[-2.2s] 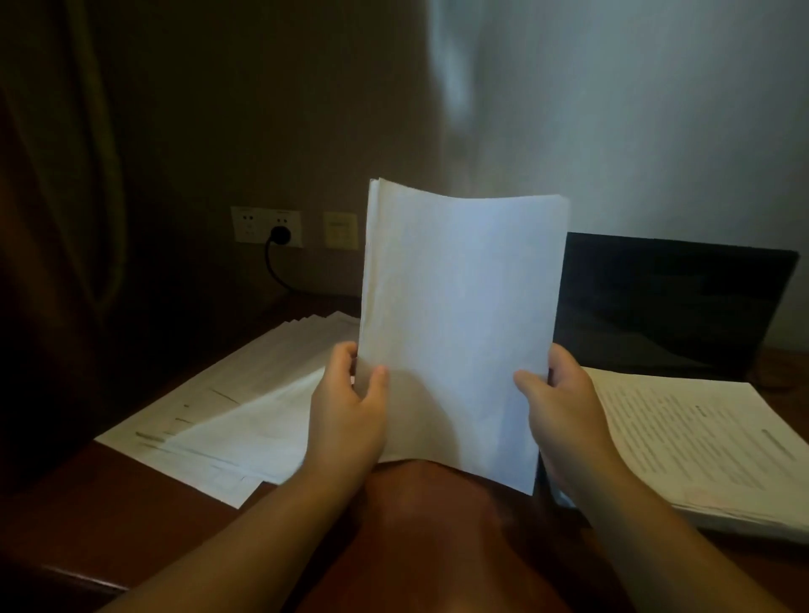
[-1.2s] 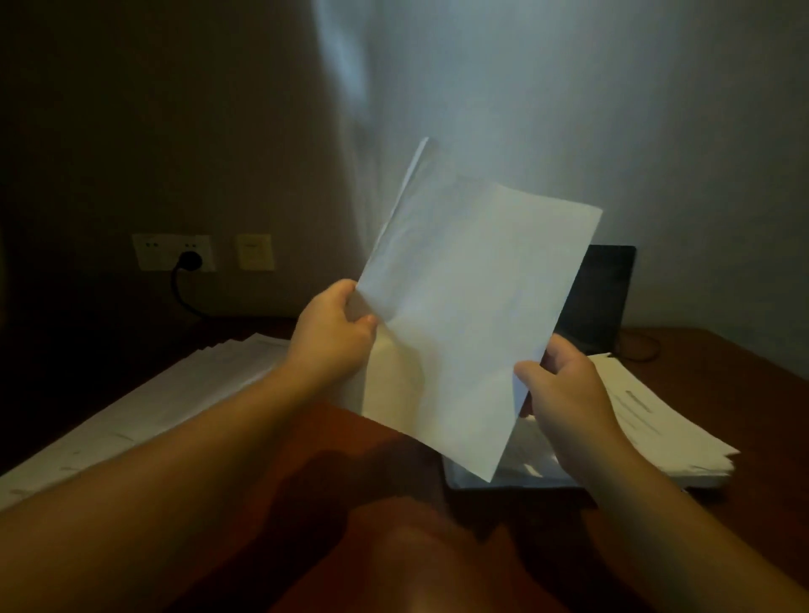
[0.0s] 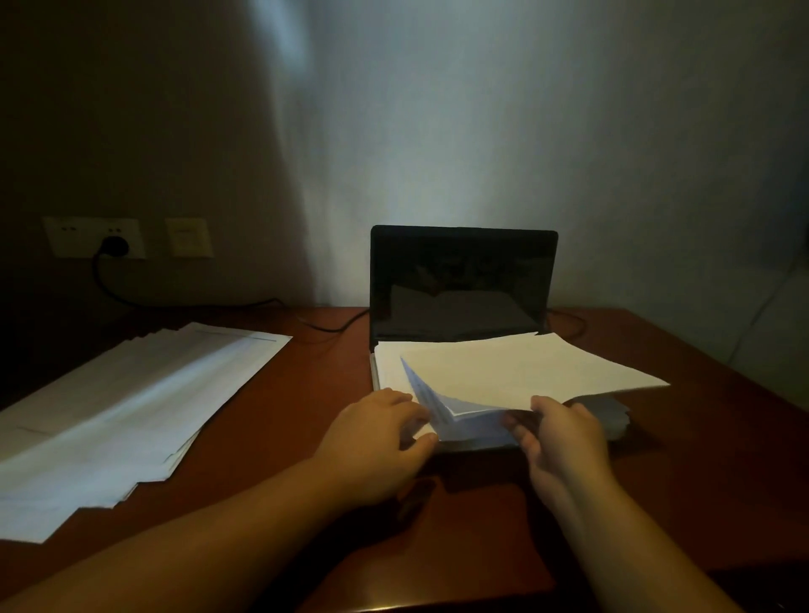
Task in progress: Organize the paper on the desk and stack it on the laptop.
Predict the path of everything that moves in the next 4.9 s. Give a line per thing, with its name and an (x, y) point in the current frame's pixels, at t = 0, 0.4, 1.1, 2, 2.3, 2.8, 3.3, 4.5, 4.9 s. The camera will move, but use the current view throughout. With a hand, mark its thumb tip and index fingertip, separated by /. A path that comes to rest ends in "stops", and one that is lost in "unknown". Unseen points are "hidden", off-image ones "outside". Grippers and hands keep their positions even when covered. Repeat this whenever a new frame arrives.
blank white paper bundle: (516, 373) (494, 371) (484, 381) (321, 379) stops
paper bundle with printed table: (158, 404) (158, 404) (158, 404) (158, 404) (158, 404) (137, 389) (154, 378) (159, 382) (164, 379)
left hand: (439, 426)/(439, 402) (419, 428)/(416, 417) (413, 432)/(390, 383) (230, 376)/(226, 355) (188, 373)/(172, 342) (222, 404)/(197, 391) (187, 378)/(195, 377) (171, 394)/(185, 355) (191, 379)/(194, 366)
right hand: (524, 401)/(534, 391) (485, 394)/(519, 391) (495, 395)/(477, 420) (273, 358)/(276, 351) (224, 361)/(245, 339) (224, 386)/(227, 368) (221, 391)/(212, 373) (175, 431)/(186, 420) (214, 398)/(203, 392)

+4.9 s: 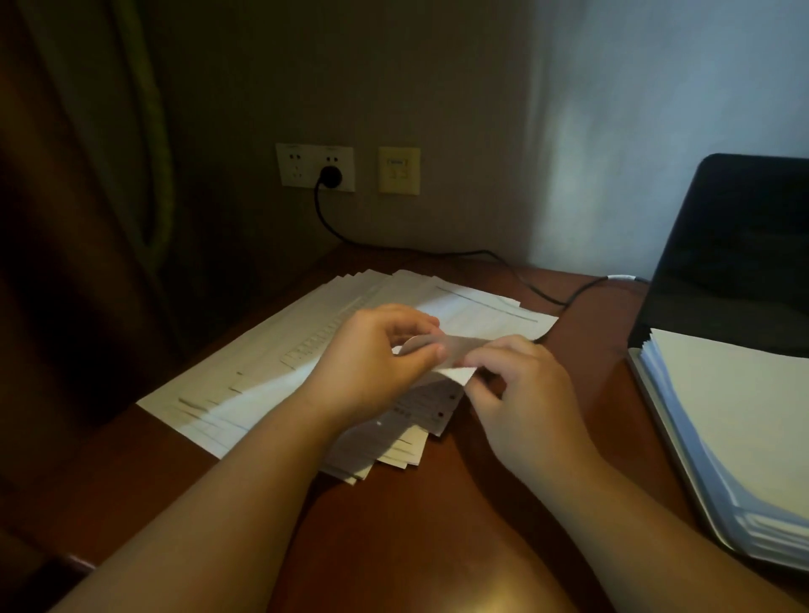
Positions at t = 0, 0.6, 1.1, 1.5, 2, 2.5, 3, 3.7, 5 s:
paper bundle with printed table: (423, 341) (405, 328) (411, 337) (421, 334) (410, 323) (411, 319) (418, 327) (444, 347) (522, 252)
left hand: (449, 347)/(458, 333) (383, 308)/(397, 275) (410, 322)/(426, 295) (455, 361)/(470, 343) (387, 311)/(412, 280) (391, 303)/(407, 275) (403, 311)/(421, 282) (447, 347)/(464, 358) (426, 266)/(395, 227)
right hand: (463, 372)/(449, 361) (408, 427)/(418, 390) (436, 382)/(432, 376) (458, 352)/(458, 353) (432, 372)/(464, 287) (407, 395)/(435, 301) (398, 418)/(397, 391) (503, 332)/(486, 355) (603, 291)/(611, 245)

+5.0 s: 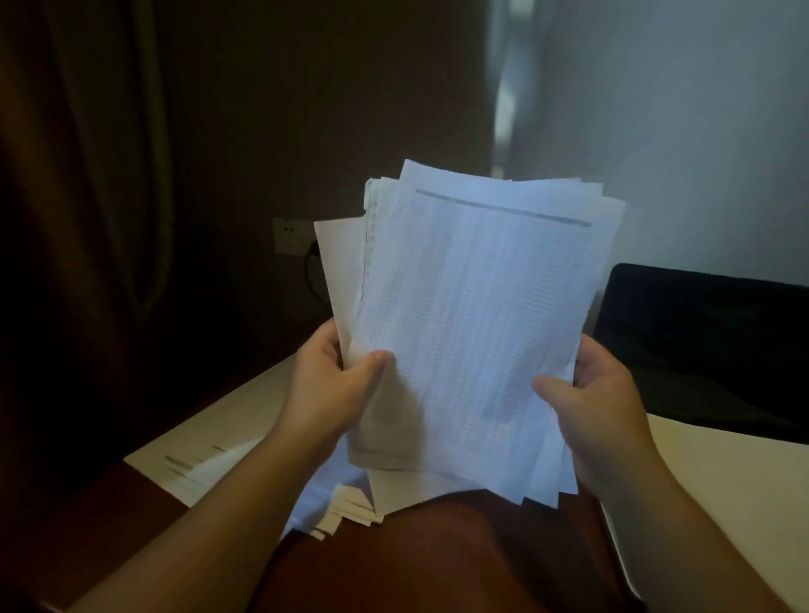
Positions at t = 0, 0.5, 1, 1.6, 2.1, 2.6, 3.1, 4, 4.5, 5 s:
paper bundle with printed table: (470, 335) (505, 356) (512, 357) (596, 394) (807, 441) outside (803, 508) (648, 486) stops
left hand: (389, 346)/(366, 312) (436, 366)/(427, 321) (440, 401)/(426, 365) (490, 365)/(475, 318) (599, 414)/(589, 383) (707, 510)/(701, 482) (679, 502)/(662, 466) (499, 438)/(487, 403) (382, 395)/(362, 345) (389, 428)/(387, 411)
right hand: (529, 373)/(530, 338) (580, 397)/(583, 353) (599, 407)/(584, 386) (708, 459)/(697, 425) outside outside outside (592, 456)/(584, 447) (440, 425)/(474, 371) (398, 466)/(401, 422)

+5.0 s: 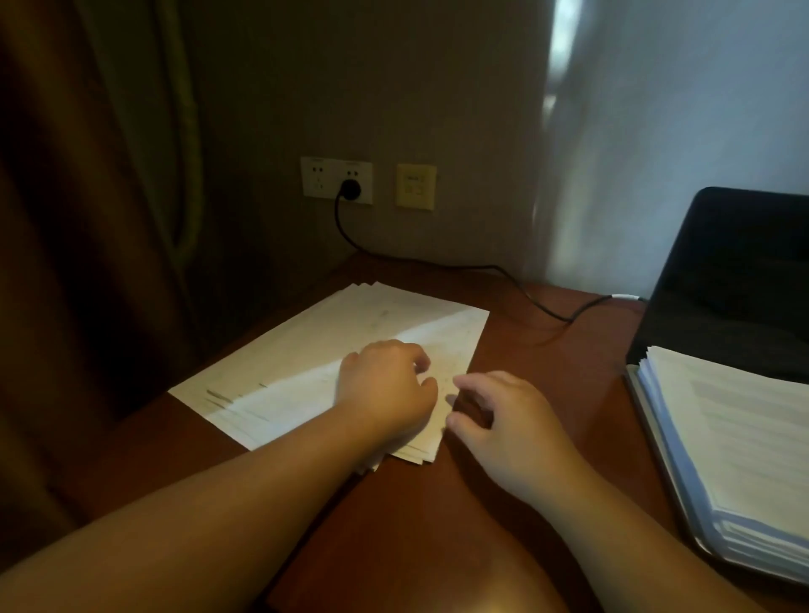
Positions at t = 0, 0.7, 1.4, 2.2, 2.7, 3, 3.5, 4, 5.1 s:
paper bundle with faint print and stamp: (360, 367) (372, 364) (375, 362) (389, 354) (392, 355) (401, 351) (401, 350) (406, 351) (423, 337)
left hand: (433, 369)/(430, 353) (448, 385)/(454, 358) (464, 398)/(463, 363) (433, 357)/(452, 352) (452, 414)/(470, 373) (420, 352)/(451, 338) (418, 343)/(441, 324) (436, 363)/(454, 364) (412, 340)/(428, 306)
right hand: (445, 406)/(446, 363) (435, 409)/(437, 409) (447, 412)/(452, 372) (478, 370)/(492, 342) (487, 371)/(496, 338) (480, 365)/(496, 324) (449, 390)/(479, 314) (432, 423)/(436, 396) (437, 398)/(473, 315)

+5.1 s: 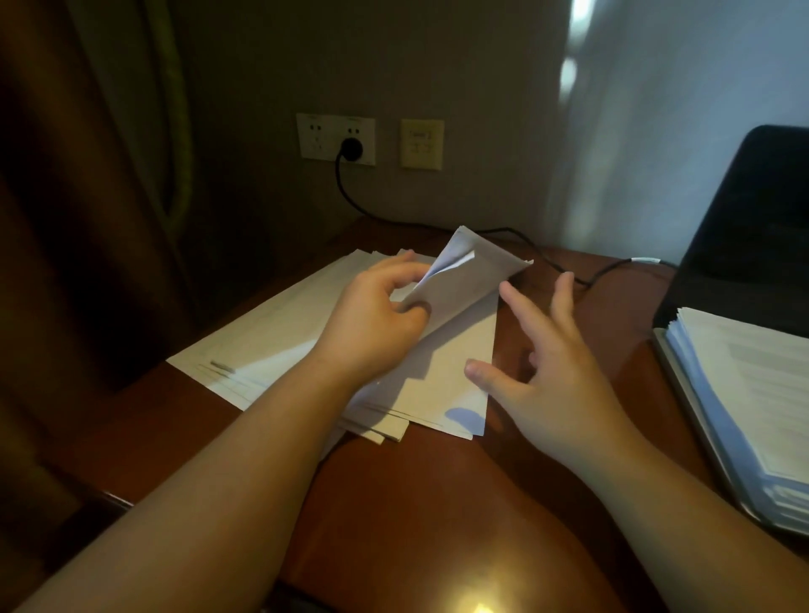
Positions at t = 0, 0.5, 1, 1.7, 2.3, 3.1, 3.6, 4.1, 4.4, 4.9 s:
paper bundle with faint print and stamp: (436, 303) (432, 313) (434, 315) (432, 322) (469, 324) (471, 315) (519, 331) (560, 274) (583, 281) (585, 286)
left hand: (431, 303)/(448, 264) (439, 318)/(456, 288) (444, 320)/(461, 298) (445, 321)/(466, 303) (468, 333)/(488, 329) (415, 271)/(394, 262) (469, 267)/(478, 238) (510, 246)/(510, 182) (531, 280)/(521, 196) (531, 320)/(522, 279)
right hand: (461, 363)/(499, 273) (446, 402)/(446, 361) (449, 384)/(453, 354) (458, 364)/(464, 331) (544, 336)/(535, 309) (579, 311)/(587, 255) (660, 306)/(657, 260) (748, 272)/(774, 236) (757, 313)/(795, 268) (735, 353)/(729, 351)

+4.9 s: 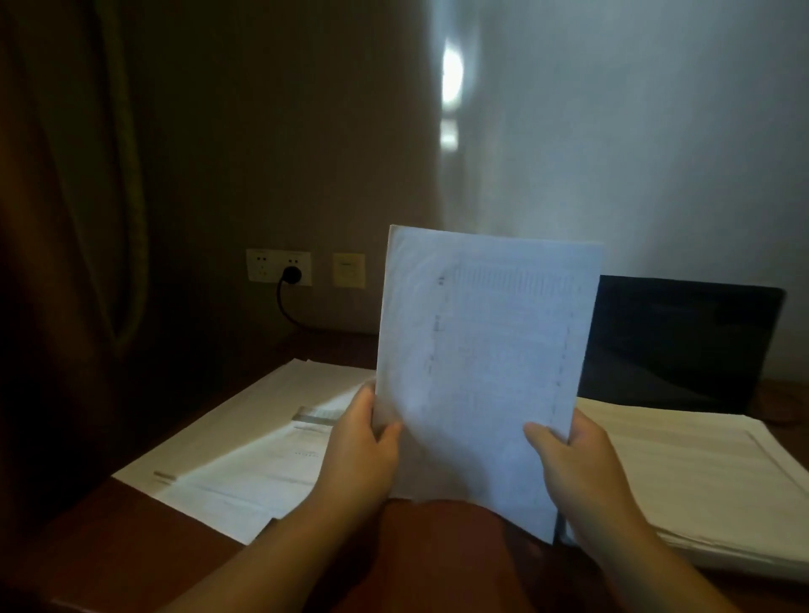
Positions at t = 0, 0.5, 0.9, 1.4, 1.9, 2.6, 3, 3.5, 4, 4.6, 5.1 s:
paper bundle with faint print and stamp: (480, 375) (555, 364) (694, 427) (680, 447) (658, 459) stops
paper sheet with gray printed band: (278, 442) (278, 442) (278, 442) (278, 442) (278, 442) (278, 442) (278, 442) (359, 431) (366, 432) (365, 435) (378, 424)
left hand: (403, 411)/(395, 382) (484, 351)/(466, 293) (594, 430)/(571, 406) (591, 449)/(600, 452) (571, 433)/(573, 428) (343, 413)/(342, 392) (308, 431)/(307, 398) (394, 435)/(403, 419) (397, 437)/(410, 433) (410, 502)/(426, 436) (405, 487)/(428, 420)
right hand: (523, 422)/(516, 421) (648, 460)/(627, 435) (765, 530)/(762, 520) (700, 498)/(697, 489) (646, 496)/(636, 495) (405, 454)/(393, 426) (385, 452)/(404, 376) (401, 494)/(394, 431) (407, 479)/(409, 427) (408, 452)/(415, 407) (454, 420)/(457, 396)

